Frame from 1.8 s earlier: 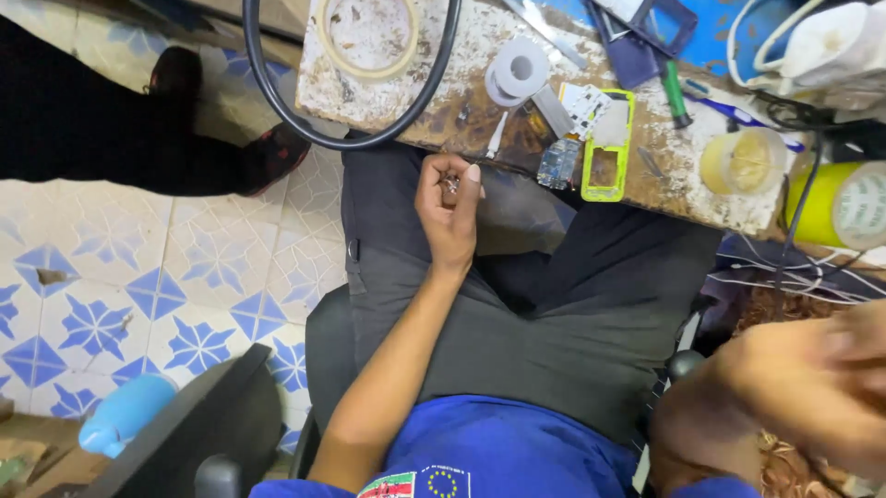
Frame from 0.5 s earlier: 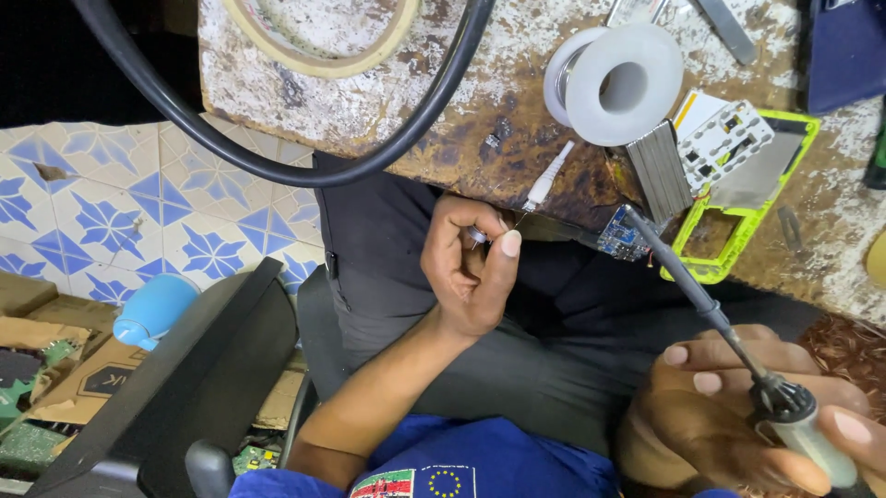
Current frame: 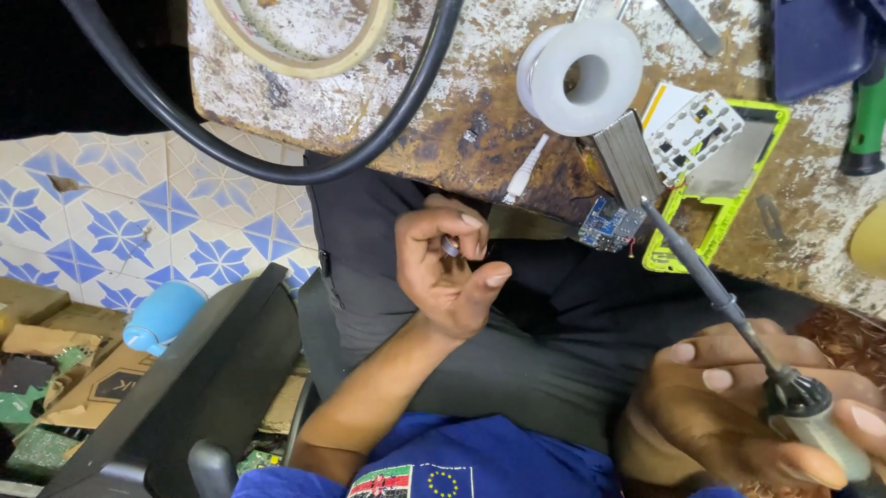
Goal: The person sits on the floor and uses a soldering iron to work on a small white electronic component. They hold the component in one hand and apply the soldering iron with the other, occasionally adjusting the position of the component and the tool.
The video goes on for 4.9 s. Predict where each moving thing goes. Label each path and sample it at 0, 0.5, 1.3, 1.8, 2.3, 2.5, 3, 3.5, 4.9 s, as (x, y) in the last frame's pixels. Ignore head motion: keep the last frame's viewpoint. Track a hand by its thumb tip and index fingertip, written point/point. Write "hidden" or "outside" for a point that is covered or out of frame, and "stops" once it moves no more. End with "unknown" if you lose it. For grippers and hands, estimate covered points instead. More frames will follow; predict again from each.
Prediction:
grey soldering iron: (768, 362) (797, 389) (800, 401) (776, 383) (777, 378) (780, 376) (760, 376) (745, 361) (715, 351)
white USB cable plug: (525, 172) (525, 172) (454, 339) (417, 280) (503, 184) (518, 167) stops
small component with thin wire leads: (451, 246) (463, 246) hidden hidden (442, 253) (470, 245) (433, 255) (448, 251) (477, 249)
left hand: (497, 265)/(468, 232) (532, 189)/(505, 165) (480, 366)/(482, 318) (426, 299)/(446, 279) (510, 201)/(497, 196) (530, 189)/(517, 187) (487, 233)/(453, 203) (503, 223)/(491, 186) (520, 237)/(510, 235)
right hand: (821, 473)/(782, 393) outside/(780, 415) outside/(792, 421) outside/(753, 422) outside/(779, 424) (844, 497)/(761, 417) (838, 486)/(741, 415) (813, 474)/(795, 402) (757, 359)/(801, 358)

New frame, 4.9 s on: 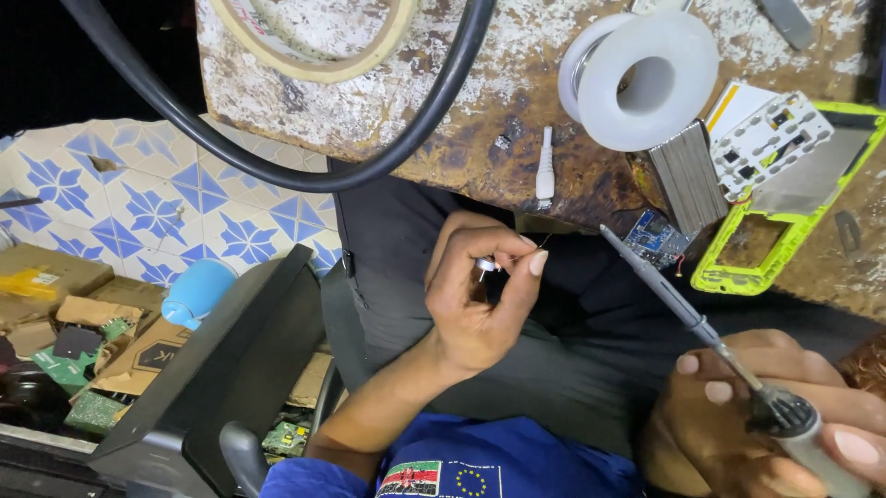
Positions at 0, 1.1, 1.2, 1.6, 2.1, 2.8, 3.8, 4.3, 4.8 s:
grey soldering iron: (748, 379) (691, 369) (689, 374) (660, 342) (659, 346) (776, 345) (741, 376) (710, 368) (701, 351)
small component with thin wire leads: (487, 264) (528, 250) (528, 266) (541, 361) (545, 378) (535, 308) (549, 239) (542, 233) (541, 233)
left hand: (535, 252)/(523, 250) (527, 260)/(513, 253) (518, 272)/(510, 263) (517, 360)/(535, 350) (523, 378)/(544, 359) (530, 316)/(516, 307) (547, 246)/(530, 240) (541, 245)/(524, 239) (541, 243)/(522, 241)
right hand: (797, 396)/(849, 395) (695, 406)/(773, 417) (665, 432)/(726, 442) (625, 418)/(588, 360) (638, 420)/(577, 377) (712, 458)/(628, 370) (797, 379)/(845, 382) (772, 440)/(762, 435) (758, 444)/(789, 411)

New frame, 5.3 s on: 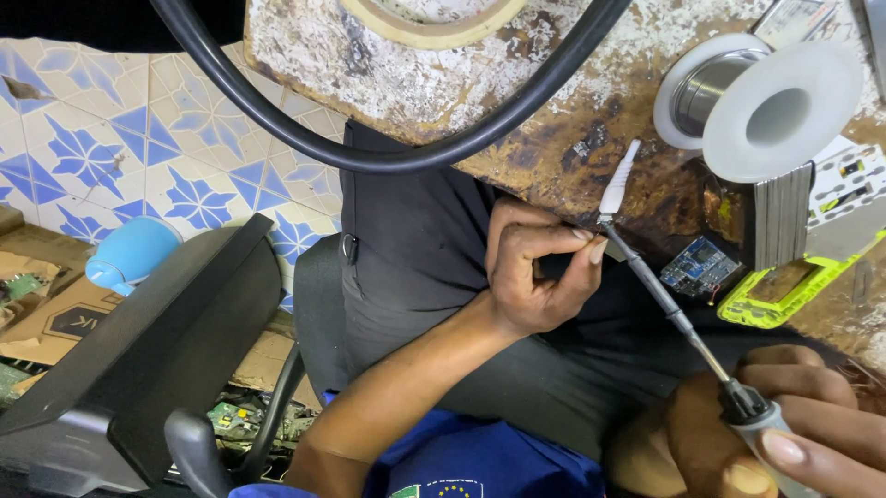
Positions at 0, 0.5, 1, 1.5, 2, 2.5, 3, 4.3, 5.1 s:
grey soldering iron: (712, 362) (720, 370) (696, 370) (697, 372) (695, 368) (696, 368) (693, 363) (711, 372) (711, 351)
right hand: (772, 403)/(799, 420) (774, 443)/(762, 437) (692, 454)/(702, 440) (692, 482)/(710, 441) (678, 441)/(716, 438) (698, 442)/(718, 443) (695, 450)/(716, 440) (717, 476)/(734, 441) (710, 408)/(704, 436)

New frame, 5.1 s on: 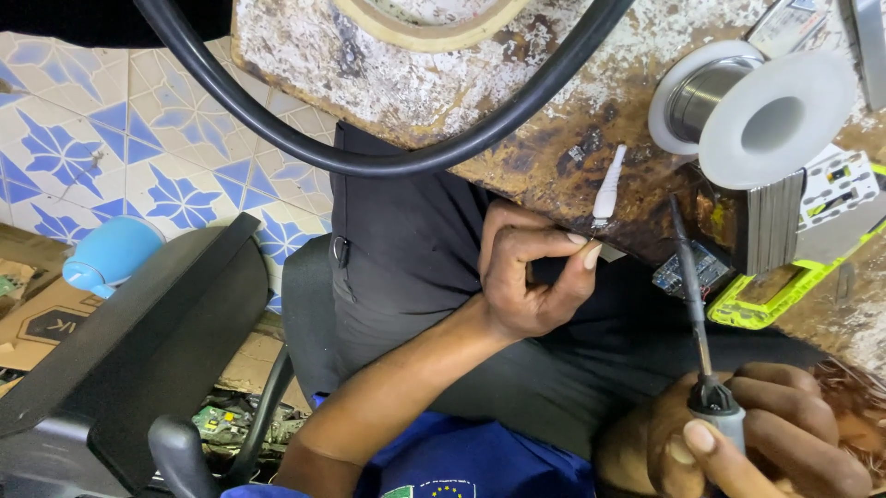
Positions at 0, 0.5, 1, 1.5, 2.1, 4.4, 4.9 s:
grey soldering iron: (703, 351) (683, 348) (674, 348) (678, 348) (688, 361) (743, 398) (715, 380)
right hand: (704, 407)/(697, 434) (651, 422)/(655, 417) (643, 416)/(635, 424) (643, 415)/(638, 423) (644, 449)/(656, 416) outside/(802, 497) (795, 494)/(779, 466)

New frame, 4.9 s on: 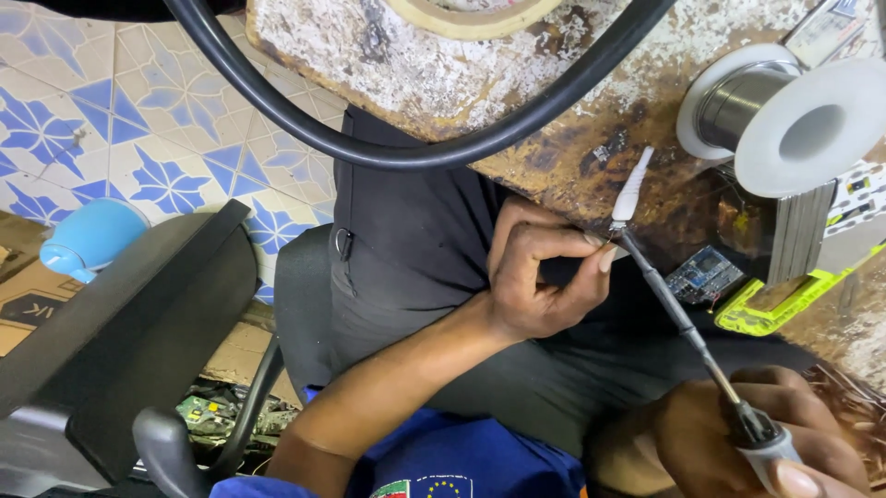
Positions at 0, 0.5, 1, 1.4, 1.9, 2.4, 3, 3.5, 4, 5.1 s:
grey soldering iron: (721, 380) (713, 375) (716, 378) (712, 380) (703, 377) (701, 376) (710, 381) (707, 378) (713, 380) (722, 382)
right hand: (798, 492)/(781, 464) (784, 450)/(755, 448) (778, 467)/(755, 458) (757, 460)/(748, 456) (741, 446)/(740, 449) (724, 453)/(737, 451) (742, 468)/(739, 453) (757, 473)/(748, 449) (770, 473)/(757, 454) (765, 476)/(774, 456)

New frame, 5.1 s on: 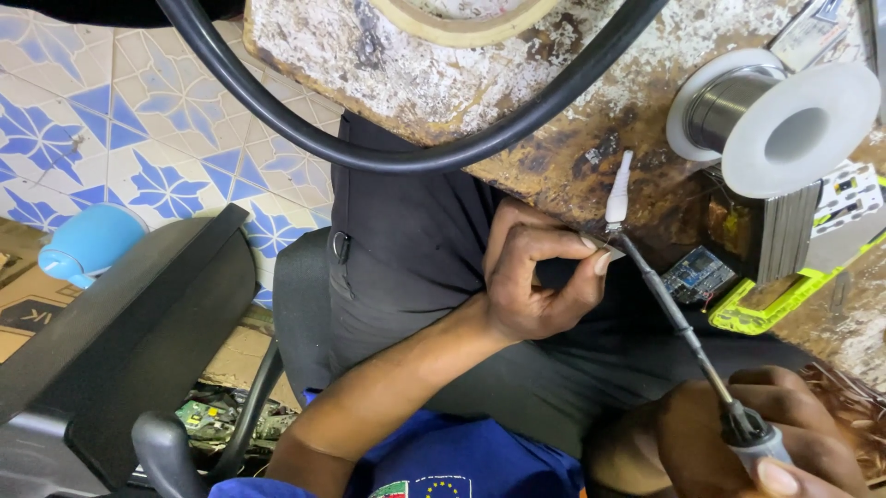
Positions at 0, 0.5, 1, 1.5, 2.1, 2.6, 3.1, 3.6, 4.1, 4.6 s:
grey soldering iron: (714, 379) (706, 378) (709, 379) (704, 377) (710, 381) (708, 381) (735, 383) (768, 277) (727, 241) (722, 231)
small component with thin wire leads: (602, 245) (602, 245) (602, 246) (602, 246) (603, 246) (604, 246) (598, 255) (551, 274) (557, 284) (554, 296)
left hand: (600, 253)/(584, 244) (601, 253)/(584, 245) (602, 252)/(584, 245) (604, 254)/(585, 245) (602, 251)/(584, 244) (604, 254)/(585, 245) (598, 264)/(585, 255) (592, 284)/(585, 268) (590, 293)/(590, 275) (588, 299)/(589, 286)
right hand: (757, 471)/(766, 451) (761, 454)/(748, 452) (761, 470)/(754, 452) (764, 460)/(746, 453) (769, 474)/(748, 456) (758, 469)/(747, 457) (751, 496)/(763, 463) (632, 315)/(622, 319) (616, 290)/(615, 287) (627, 290)/(616, 281)

